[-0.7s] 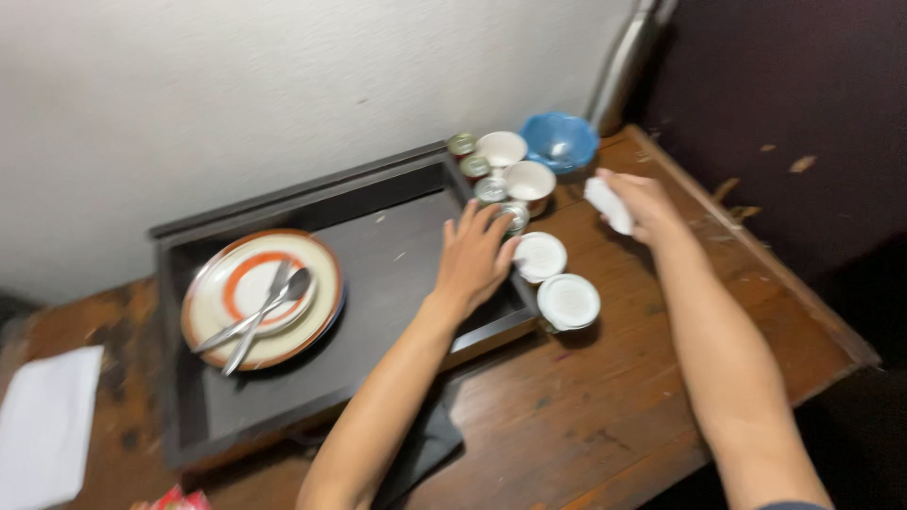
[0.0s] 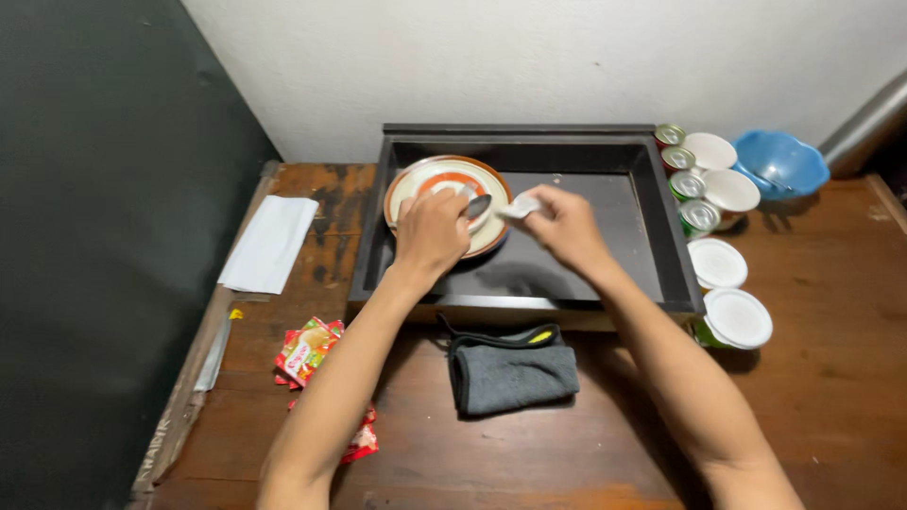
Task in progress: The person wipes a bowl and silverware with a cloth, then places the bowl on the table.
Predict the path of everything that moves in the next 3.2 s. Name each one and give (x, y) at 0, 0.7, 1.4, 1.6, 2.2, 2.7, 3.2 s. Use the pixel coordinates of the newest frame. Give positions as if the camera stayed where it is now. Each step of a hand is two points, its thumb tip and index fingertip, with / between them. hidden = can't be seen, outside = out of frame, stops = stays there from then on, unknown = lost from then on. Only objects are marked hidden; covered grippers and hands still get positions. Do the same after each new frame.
white paper napkin: (520, 207) (505, 237) (604, 175) (590, 180) (589, 181) (581, 195) (558, 199)
metal fork: (453, 214) (443, 209) (557, 205) (556, 215) (551, 210) (548, 220) (547, 217)
left hand: (461, 213)/(465, 215) (416, 229)/(423, 224) (534, 234)/(544, 222) (535, 239)/(546, 231) (529, 228)/(530, 225) stops
right hand: (527, 212)/(521, 201) (513, 237)/(505, 223) (610, 163)/(605, 160) (580, 180)/(607, 161) (578, 193)/(572, 200) (581, 193)/(575, 205) (568, 208)/(570, 190)

